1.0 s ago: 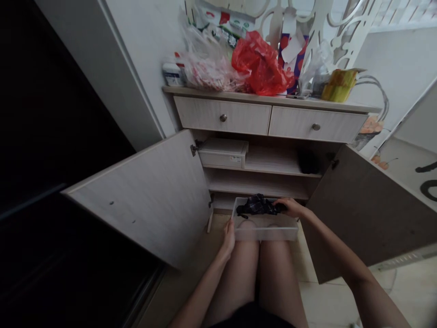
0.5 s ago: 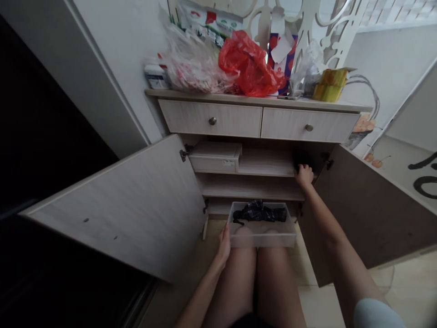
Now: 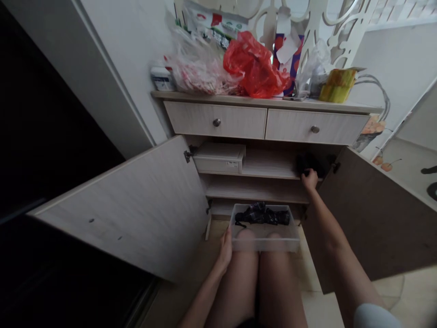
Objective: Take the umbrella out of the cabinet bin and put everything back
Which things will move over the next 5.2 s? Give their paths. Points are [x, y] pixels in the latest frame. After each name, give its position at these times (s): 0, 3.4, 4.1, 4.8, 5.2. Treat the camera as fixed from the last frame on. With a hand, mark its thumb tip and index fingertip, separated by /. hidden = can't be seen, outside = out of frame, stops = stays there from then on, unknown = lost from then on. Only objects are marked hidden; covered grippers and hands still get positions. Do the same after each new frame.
clear plastic drawer bin: [264, 229] [264, 232] [265, 230] [294, 211] [291, 191]
white drawer housing box: [219, 158] [219, 160] [243, 162] [222, 174] [229, 180]
black folded umbrella: [263, 216] [262, 216] [264, 215] [296, 195] [293, 177]
navy folded umbrella: [305, 166] [263, 230] [265, 229] [294, 208] [291, 189]
dark patterned folded umbrella: hidden [262, 241] [265, 240] [293, 218] [288, 198]
left hand: [230, 226]/[237, 226] [230, 172]/[228, 160] [235, 151]/[225, 149] [193, 171]/[196, 173] [197, 182]/[202, 182]
right hand: [303, 175]/[304, 171] [289, 221]/[283, 224] [293, 220]/[284, 221] [325, 208]/[316, 209] [316, 192]/[310, 192]

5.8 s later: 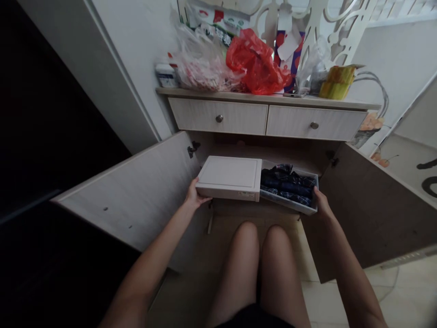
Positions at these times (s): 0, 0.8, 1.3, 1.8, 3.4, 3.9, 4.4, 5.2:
white drawer housing box: [230, 178] [249, 180] [257, 176] [264, 162] [263, 151] [264, 149] [264, 149] hidden
light wood cabinet door: [143, 196] [143, 196] [143, 196] [143, 196] [143, 196] [143, 196] [155, 201] [224, 176]
light wood cabinet door: [370, 211] [370, 211] [370, 211] [370, 211] [370, 211] [370, 211] [357, 210] [301, 183]
left hand: [199, 179]/[203, 180] [217, 178]/[221, 180] [228, 175]/[231, 178] [239, 155]/[242, 161] [248, 153]/[247, 153] unknown
right hand: [312, 186]/[307, 188] [293, 178]/[287, 181] [293, 168]/[273, 175] [297, 149]/[283, 153] unknown

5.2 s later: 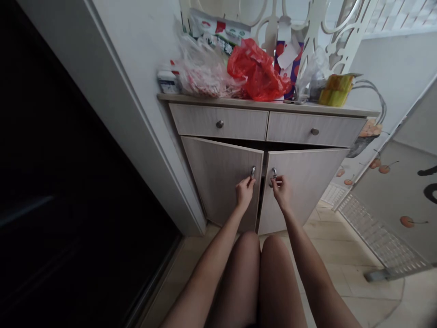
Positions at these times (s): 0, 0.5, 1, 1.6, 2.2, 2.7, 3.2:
left hand: [254, 180]/[255, 182] [258, 171]/[258, 172] [258, 169]/[259, 169] [245, 204]/[248, 204] [244, 192]/[244, 180] [257, 167]/[255, 164] [249, 183]/[250, 181]
right hand: [273, 177]/[274, 182] [268, 167]/[269, 170] [268, 164]/[268, 168] [274, 210]/[273, 205] [277, 195]/[277, 177] [271, 170]/[273, 167] [279, 187]/[277, 188]

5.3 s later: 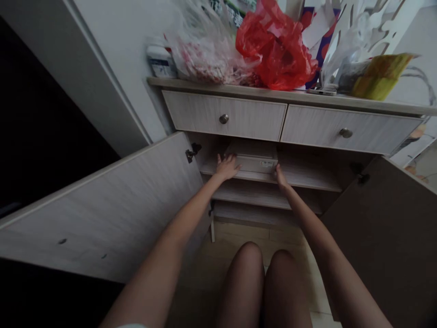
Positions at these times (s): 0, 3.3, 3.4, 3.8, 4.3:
white drawer housing box: [251, 158] [227, 158] stops
left hand: [241, 164]/[238, 155] [233, 164]/[228, 156] stops

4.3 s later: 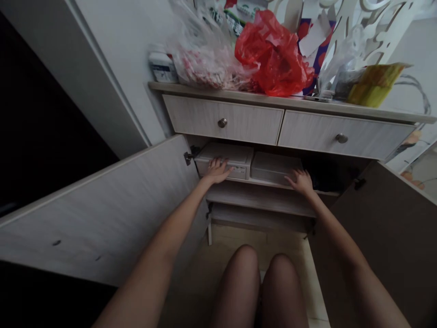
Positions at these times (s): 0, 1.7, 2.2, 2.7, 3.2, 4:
clear plastic drawer bin: [276, 169] [282, 177] stops
light wood cabinet door: [119, 217] [165, 220] [220, 197] [227, 189] [227, 185] [226, 185]
light wood cabinet door: [382, 241] hidden [328, 220] [319, 204] [319, 200] [321, 201]
left hand: [232, 168]/[227, 160] [109, 264]/[118, 247] [244, 210]/[243, 206] [264, 183]/[264, 183] [266, 177]/[265, 176] [267, 176]/[266, 176]

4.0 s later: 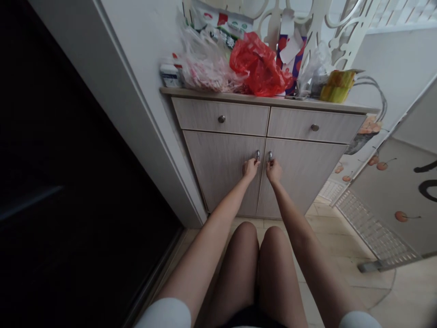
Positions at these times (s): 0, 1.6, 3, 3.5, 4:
light wood cabinet door: [225, 173] [225, 175] [188, 196] [172, 197] [151, 198]
light wood cabinet door: [302, 179] hidden [326, 205] [363, 217] [366, 212]
left hand: [259, 162]/[259, 163] [260, 159]/[260, 161] [170, 216]/[170, 212] unknown

